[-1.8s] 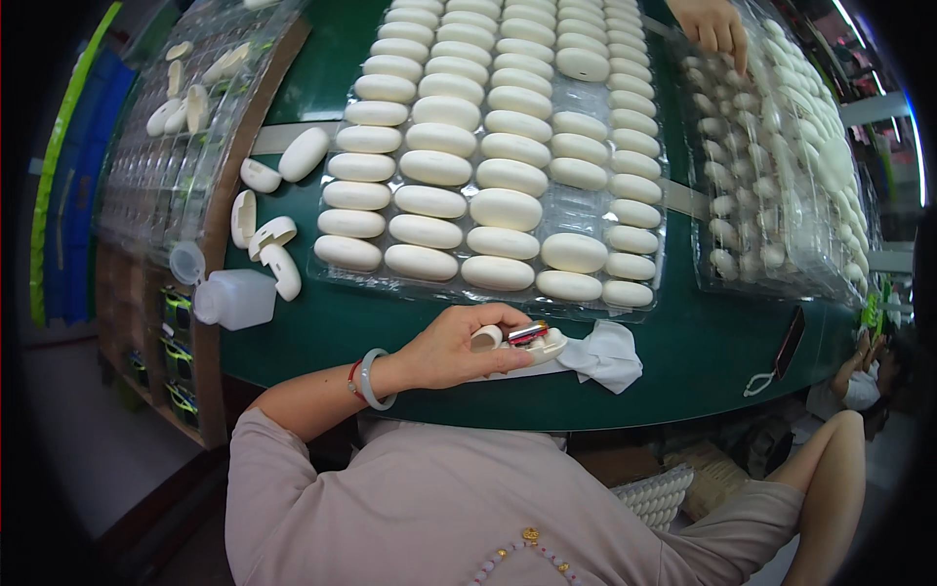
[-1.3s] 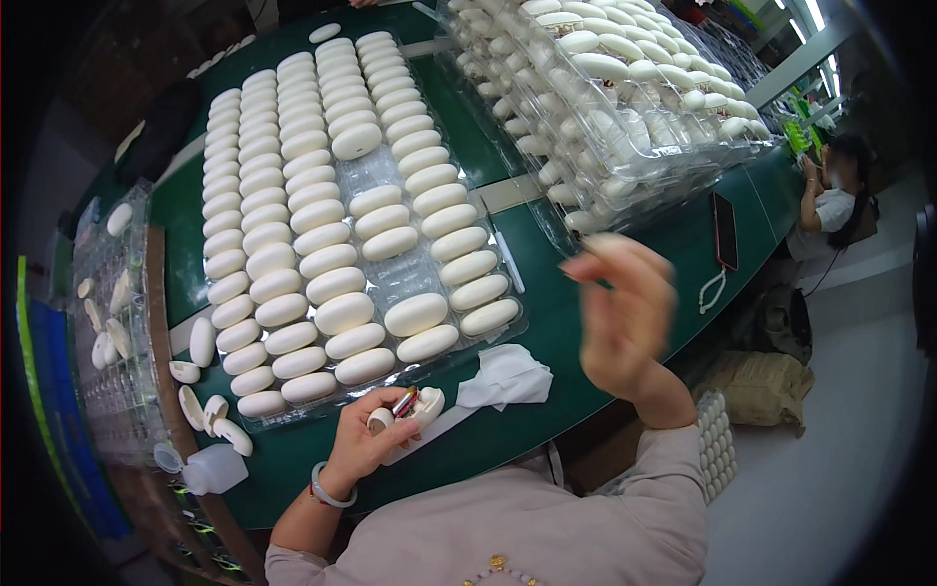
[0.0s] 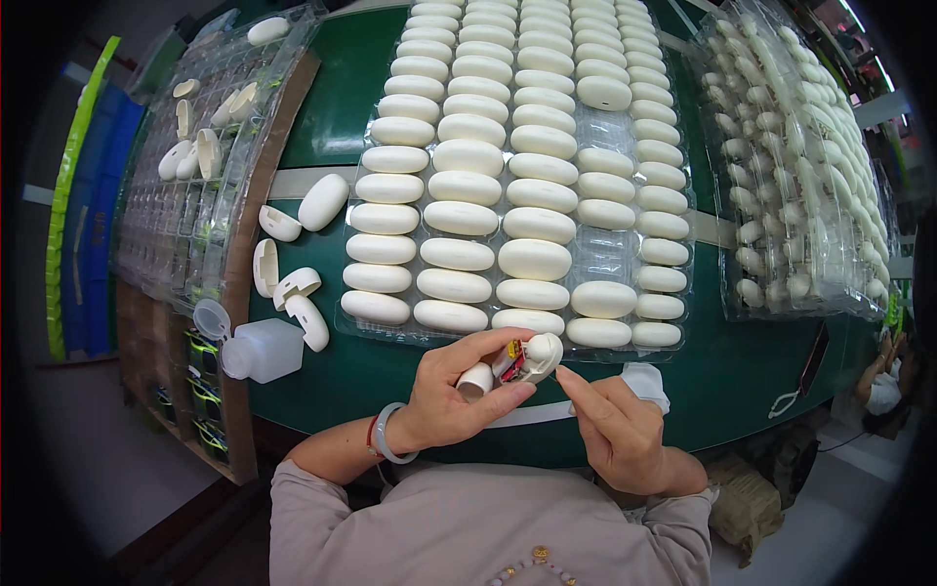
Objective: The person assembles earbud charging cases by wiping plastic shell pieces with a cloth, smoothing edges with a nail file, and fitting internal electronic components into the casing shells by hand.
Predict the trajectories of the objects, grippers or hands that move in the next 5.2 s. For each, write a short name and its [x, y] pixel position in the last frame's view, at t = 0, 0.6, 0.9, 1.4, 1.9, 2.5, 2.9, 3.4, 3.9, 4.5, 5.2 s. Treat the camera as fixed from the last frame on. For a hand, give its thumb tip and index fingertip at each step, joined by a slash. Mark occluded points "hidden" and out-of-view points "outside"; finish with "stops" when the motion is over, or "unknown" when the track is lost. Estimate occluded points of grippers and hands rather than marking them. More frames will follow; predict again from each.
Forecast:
left hand: [530, 395]/[525, 339] [525, 388]/[518, 338] [526, 384]/[518, 337] [525, 384]/[519, 339] [523, 385]/[517, 340] [526, 386]/[519, 343] [524, 389]/[517, 344] [522, 387]/[513, 343] [522, 388]/[514, 345] [525, 388]/[523, 349] [522, 396]/[520, 360]
right hand: [583, 412]/[564, 373] [575, 411]/[553, 374] [576, 411]/[554, 372] [573, 415]/[554, 375] [570, 417]/[553, 376] [571, 420]/[551, 381] [565, 421]/[549, 381] [561, 423]/[544, 380] [564, 426]/[545, 381] [571, 429]/[551, 384] [706, 306]/[708, 262]

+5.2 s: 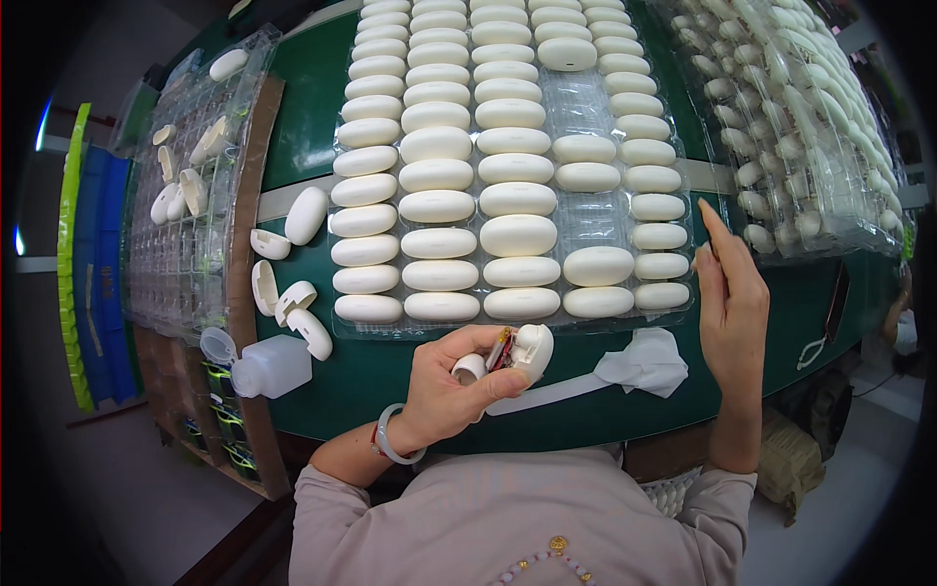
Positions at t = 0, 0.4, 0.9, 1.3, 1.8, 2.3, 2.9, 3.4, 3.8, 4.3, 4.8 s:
white earbud case insert with lid and electronics: [526, 352] [530, 349] [556, 308] [567, 332] [568, 332] [567, 331] [568, 338] [576, 336] [583, 334] [567, 366] [561, 389]
white earbud case outer shell: [468, 371] [475, 380] [504, 357] [518, 343] [534, 335] [537, 334] [539, 340] [540, 340] [516, 328] [493, 382] [490, 389]
left hand: [523, 378]/[519, 342] [526, 355]/[536, 330] [540, 330]/[539, 284] [498, 323]/[515, 264] [531, 367]/[535, 290] [537, 370]/[539, 296] [536, 373]/[540, 297] [536, 375]/[543, 299] [518, 341]/[523, 281] [533, 350]/[552, 352] [531, 371]/[559, 360]
right hand: [707, 258]/[701, 210] [708, 194]/[706, 161] [554, 345]/[543, 301] [581, 355]/[565, 313] [574, 351]/[562, 314] [571, 353]/[560, 321] [573, 360]/[565, 328] unknown

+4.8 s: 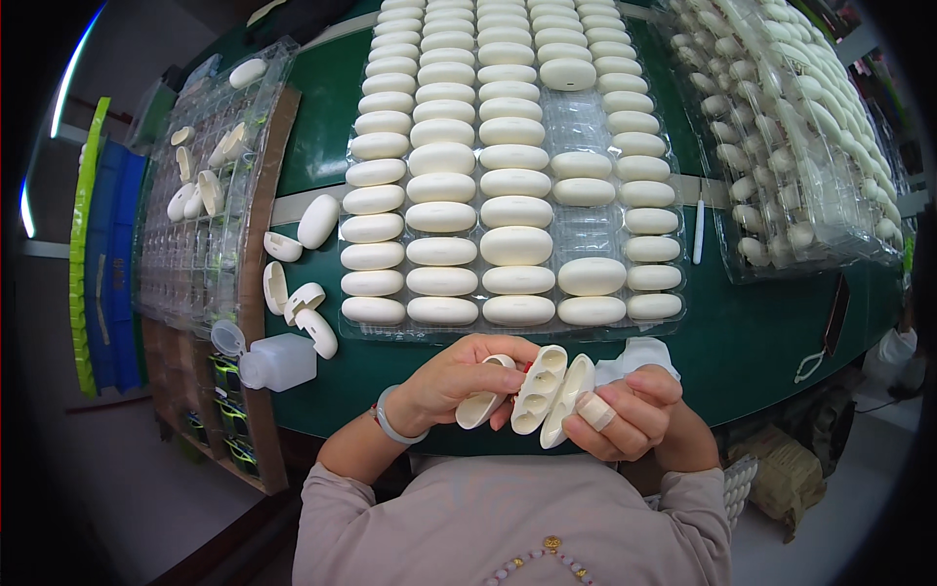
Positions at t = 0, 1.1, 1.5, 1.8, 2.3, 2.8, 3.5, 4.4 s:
white earbud case insert with lid and electronics: [552, 393] [565, 350] [562, 343] [562, 349] [561, 352] [564, 352] [541, 415] [560, 355]
white earbud case outer shell: [485, 391] [520, 354] [532, 346] [533, 352] [532, 353] [538, 357] [529, 415] [545, 346]
left hand: [524, 375]/[552, 366] [530, 376]/[518, 282] [532, 377]/[532, 301] [527, 378]/[535, 308] [527, 380]/[537, 310] [530, 385]/[541, 314] [531, 405]/[550, 317] [553, 376]/[540, 267]
right hand: [563, 418]/[557, 418] [569, 374]/[563, 336] [560, 363]/[554, 331] [560, 367]/[554, 341] [560, 372]/[557, 345] [561, 372]/[558, 347] [543, 448]/[523, 372] [589, 371]/[521, 329]

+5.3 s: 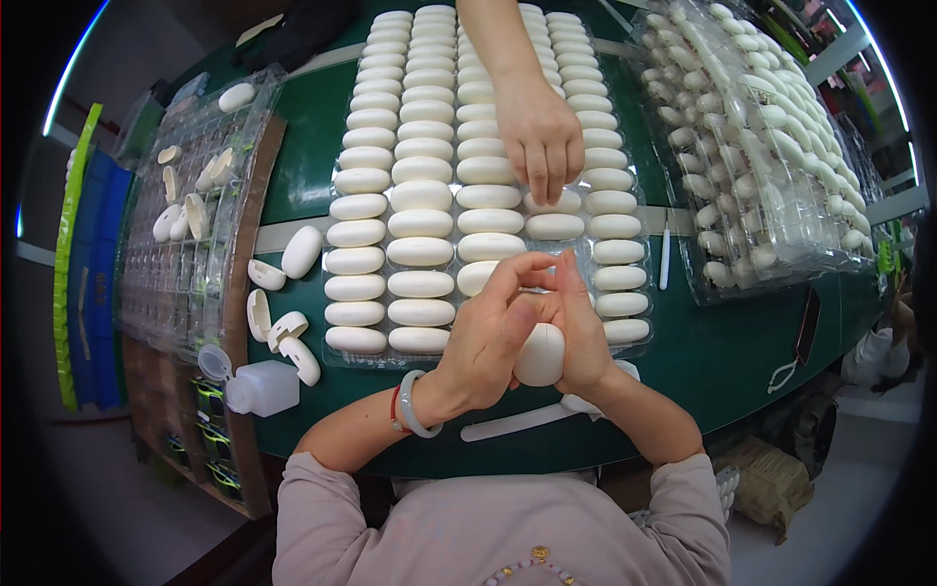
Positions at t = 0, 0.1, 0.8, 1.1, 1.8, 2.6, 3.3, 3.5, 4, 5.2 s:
white earbud case insert with lid and electronics: [546, 355] [560, 353] [518, 382] [515, 355] [486, 361] [540, 344] [527, 353] [524, 328] [562, 271] [562, 271]
white earbud case outer shell: [534, 355] [546, 352] [501, 393] [499, 366] [460, 351] [517, 355] [526, 362] [524, 336] [562, 277] [562, 277]
white earbud case insert with lid and electronics: [553, 227] [553, 227] [553, 227] [553, 227] [553, 227] [553, 227] [553, 227] [553, 227] [570, 223] [557, 386]
left hand: [520, 298]/[551, 306] [542, 337]/[544, 324] [506, 415]/[513, 362] [494, 390]/[496, 339] [436, 348]/[470, 318] [519, 378]/[505, 313] [524, 370]/[508, 310] [533, 353]/[528, 307] [561, 260]/[565, 227] [514, 388]/[526, 348]
right hand: [574, 260]/[495, 324] [592, 251]/[501, 320] [575, 362]/[525, 381] [531, 396]/[514, 367] [483, 390]/[485, 346] [561, 372]/[523, 377] [543, 392]/[556, 329] [595, 352]/[609, 305] [637, 318]/[634, 293] [567, 405]/[549, 363]

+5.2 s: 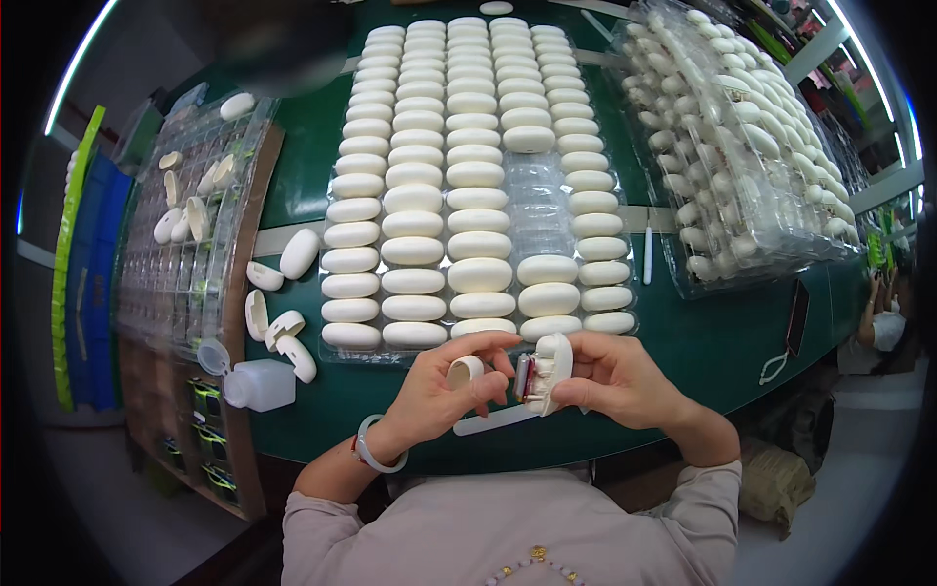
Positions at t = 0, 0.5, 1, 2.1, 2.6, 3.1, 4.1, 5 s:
white earbud case insert with lid and electronics: [545, 374] [507, 378] [500, 375] [467, 358] [475, 353] [482, 348] [494, 354] [507, 379]
white earbud case outer shell: [466, 377] [446, 385] [448, 388] hidden hidden hidden [447, 383] [455, 395]
left hand: [504, 378]/[515, 341] [488, 393]/[493, 361] [474, 388]/[491, 359] [447, 382]/[463, 355] [454, 377]/[471, 349] [475, 353]/[495, 341] [473, 378]/[482, 353] [481, 389]/[502, 367]
right hand: [556, 392]/[537, 354] [528, 389]/[507, 370] [593, 371]/[597, 322] unknown

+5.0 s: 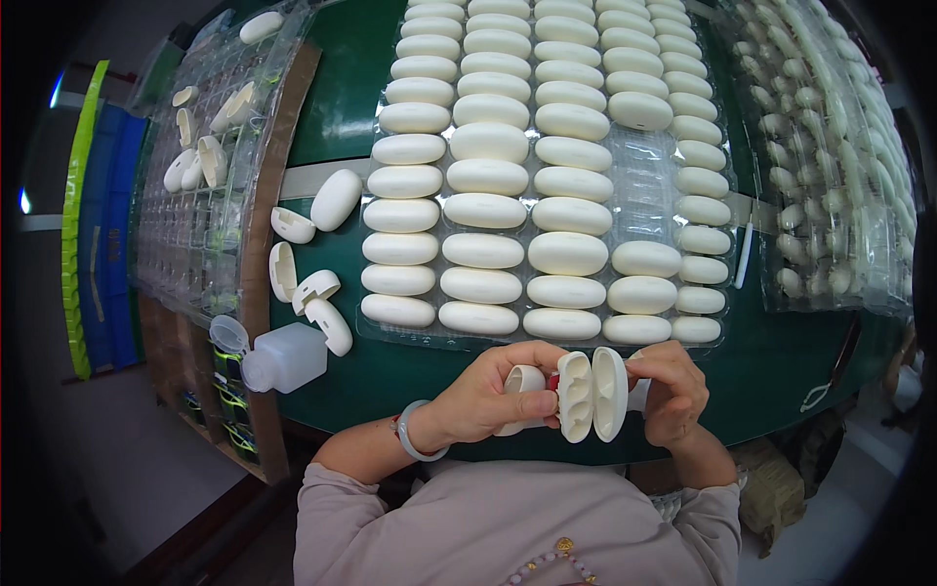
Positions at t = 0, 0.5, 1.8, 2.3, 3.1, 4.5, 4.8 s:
white earbud case insert with lid and electronics: [590, 394] [600, 392] [588, 403] [589, 408] [588, 412] [625, 365] [626, 368]
white earbud case outer shell: [521, 396] [526, 389] [521, 391] [516, 395] [525, 392] [542, 416] [548, 396]
left hand: [555, 397]/[579, 365] [568, 410]/[578, 373] [569, 399]/[571, 382] [565, 420]/[569, 386] [574, 409]/[578, 387] [519, 439]/[571, 338] [551, 415]/[572, 333]
right hand: [689, 407]/[629, 362] [662, 435]/[621, 361] [600, 422]/[600, 409] [612, 427]/[614, 421] [613, 433]/[602, 429] [635, 390]/[614, 340] [633, 394]/[620, 348]

